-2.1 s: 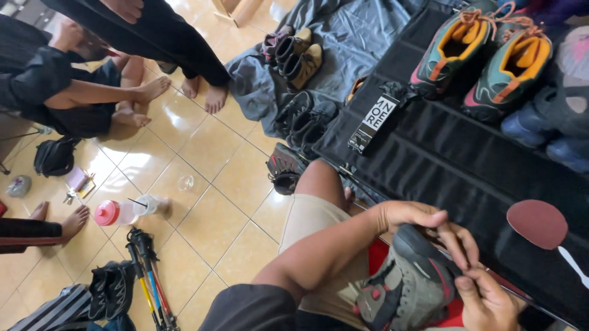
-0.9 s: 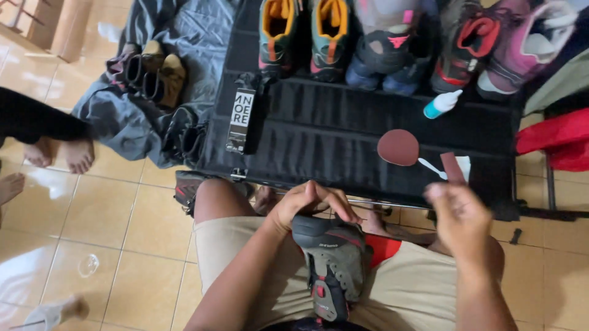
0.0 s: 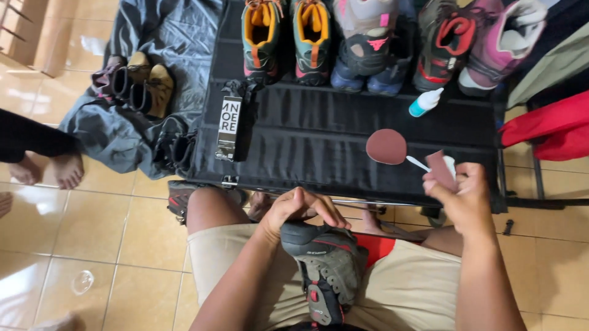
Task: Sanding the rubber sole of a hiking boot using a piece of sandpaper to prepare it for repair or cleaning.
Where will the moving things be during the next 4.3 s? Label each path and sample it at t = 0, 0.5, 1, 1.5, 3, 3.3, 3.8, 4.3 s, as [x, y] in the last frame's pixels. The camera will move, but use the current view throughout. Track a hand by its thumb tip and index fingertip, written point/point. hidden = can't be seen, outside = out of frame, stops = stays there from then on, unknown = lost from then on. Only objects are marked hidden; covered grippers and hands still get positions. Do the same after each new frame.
folded piece of sandpaper: [442, 171] [350, 235] [359, 250] [353, 253] [374, 253] [366, 249] [372, 255] [372, 258]
left hand: [302, 190]/[336, 225] [308, 195]/[338, 229] [310, 202]/[338, 233] [315, 200]/[342, 234] [315, 196]/[343, 233] stops
right hand: [429, 184]/[454, 171] [355, 237]/[350, 227] [369, 243]/[353, 241] [360, 245]/[351, 240] [372, 254]/[368, 246] [364, 253]/[359, 248] [372, 262]/[367, 255] [376, 266]/[378, 263]

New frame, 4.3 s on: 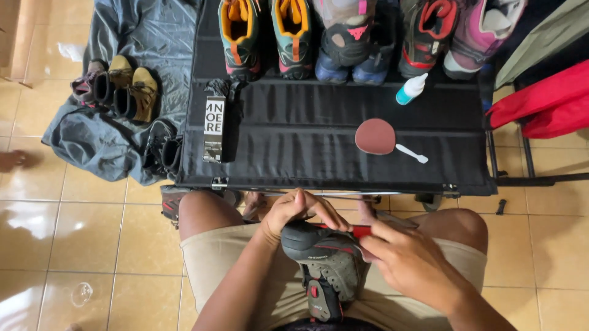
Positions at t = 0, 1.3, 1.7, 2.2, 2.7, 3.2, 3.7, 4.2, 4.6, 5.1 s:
folded piece of sandpaper: [366, 249] [351, 243] [365, 251] [374, 251] [360, 247] [361, 249] [353, 241] [355, 242] [353, 246] [357, 241]
left hand: [303, 191]/[335, 228] [302, 190]/[334, 225] [303, 189]/[337, 226] [303, 187]/[335, 225] [303, 183]/[335, 222] [303, 184]/[335, 223] [304, 190]/[336, 225] [313, 189]/[342, 226] [319, 193]/[346, 228] [319, 190]/[349, 223]
right hand: [371, 257]/[372, 254] [361, 241]/[350, 234] [359, 249]/[354, 239] [368, 246]/[364, 237] [368, 255]/[358, 240] [368, 256]/[362, 247] [358, 236]/[357, 245] [363, 240]/[351, 238] [361, 233]/[347, 241] [359, 237]/[355, 239]

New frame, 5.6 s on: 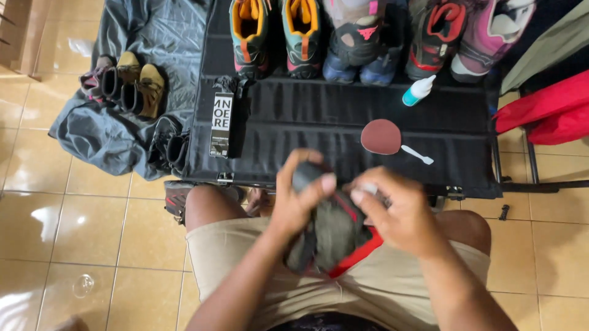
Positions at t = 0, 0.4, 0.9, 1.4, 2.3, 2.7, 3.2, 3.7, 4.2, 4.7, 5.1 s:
grey hiking boot with red trim: [329, 221] [319, 159] [304, 152] [309, 155] [314, 172] [301, 228] [312, 230] [317, 225] stops
folded piece of sandpaper: [371, 191] [343, 145] [335, 151] [338, 143] [388, 162] [330, 186] [350, 196] [357, 200] [358, 207] [360, 213] [367, 220]
left hand: [333, 180]/[320, 157] [321, 127]/[321, 109] [298, 123]/[304, 109] [310, 128]/[309, 112] [291, 127]/[303, 119] [286, 164]/[298, 161] [310, 171]/[322, 167] [331, 189]/[323, 173] [334, 184]/[324, 173] [330, 180]/[321, 172] [326, 175]/[318, 171]
right hand: [355, 194]/[352, 189] [347, 143]/[343, 141] [338, 151]/[336, 149] [332, 141]/[331, 140] [378, 156]/[373, 150] [307, 209]/[312, 185] [332, 202]/[334, 201] [343, 205]/[341, 198] [345, 202]/[344, 199] [351, 209]/[347, 207] [357, 217]/[351, 218]

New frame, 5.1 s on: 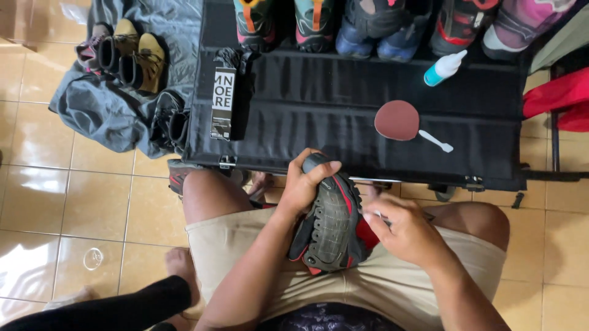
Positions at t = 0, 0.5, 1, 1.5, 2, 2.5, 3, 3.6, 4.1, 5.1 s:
grey hiking boot with red trim: [329, 217] [335, 209] [338, 209] [334, 206] stops
folded piece of sandpaper: [379, 216] [373, 178] [372, 179] [358, 172] [364, 184] [354, 180] [352, 182] [357, 187] [348, 176] [373, 212]
left hand: [337, 165]/[328, 160] [339, 155]/[340, 139] [330, 151]/[331, 144] [338, 149]/[324, 145] [334, 151]/[319, 148] [335, 156]/[328, 150] [328, 151]/[332, 152] [325, 150]/[329, 151] [321, 148]/[328, 157] [316, 144]/[321, 152]
right hand: [369, 213]/[363, 213] [354, 189]/[357, 177] [354, 179]/[353, 166] [358, 170]/[354, 163] [367, 189]/[360, 183] [356, 178]/[348, 177] [355, 182]/[349, 178] [360, 189]/[356, 183] [354, 178]/[350, 173] [380, 220]/[372, 217]

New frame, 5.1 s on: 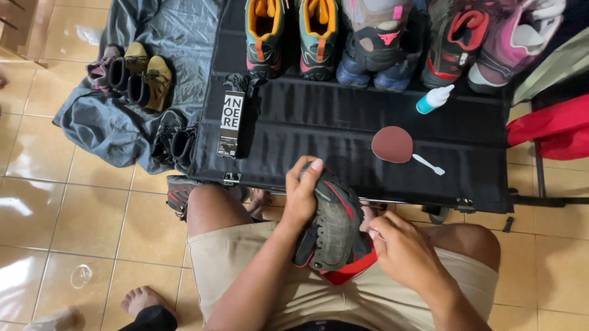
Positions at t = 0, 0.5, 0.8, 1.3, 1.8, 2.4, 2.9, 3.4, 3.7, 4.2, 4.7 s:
folded piece of sandpaper: [371, 229] [347, 193] [366, 226] [349, 192] [357, 203] [351, 198] [352, 199] [372, 202] [364, 212] [357, 208] [366, 229]
left hand: [318, 162]/[323, 170] [326, 167]/[331, 171] [317, 163]/[325, 168] [328, 168]/[333, 172] [326, 168]/[328, 172] [333, 173]/[336, 176] [334, 173]/[335, 176] [334, 171]/[335, 176] [321, 167]/[327, 175] stops
right hand: [378, 237]/[370, 233] [351, 194]/[345, 190] [370, 227]/[365, 223] [351, 193]/[345, 189] [361, 206]/[360, 206] [355, 199]/[351, 193] [357, 201]/[352, 197] [363, 199]/[359, 197] [360, 209]/[356, 204] [363, 210]/[359, 207] [371, 227]/[365, 226]

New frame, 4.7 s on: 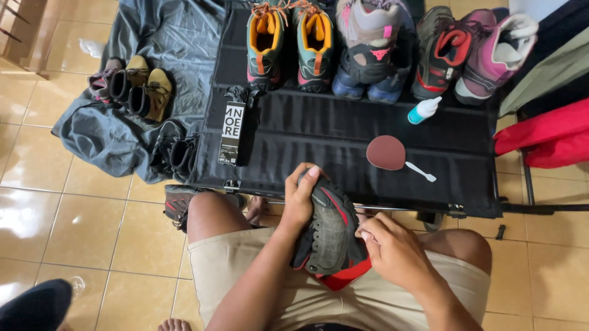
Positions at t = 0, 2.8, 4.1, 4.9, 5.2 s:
grey hiking boot with red trim: [329, 225] [326, 196] [330, 224] stops
folded piece of sandpaper: [363, 234] hidden [347, 201] [358, 194] [362, 200]
left hand: [316, 171]/[323, 181] [344, 196]/[321, 159] [340, 183]/[312, 164] stops
right hand: [368, 231]/[362, 230] [345, 203]/[343, 197] [353, 205]/[347, 200] [345, 198]/[347, 192] [355, 200]/[352, 194]

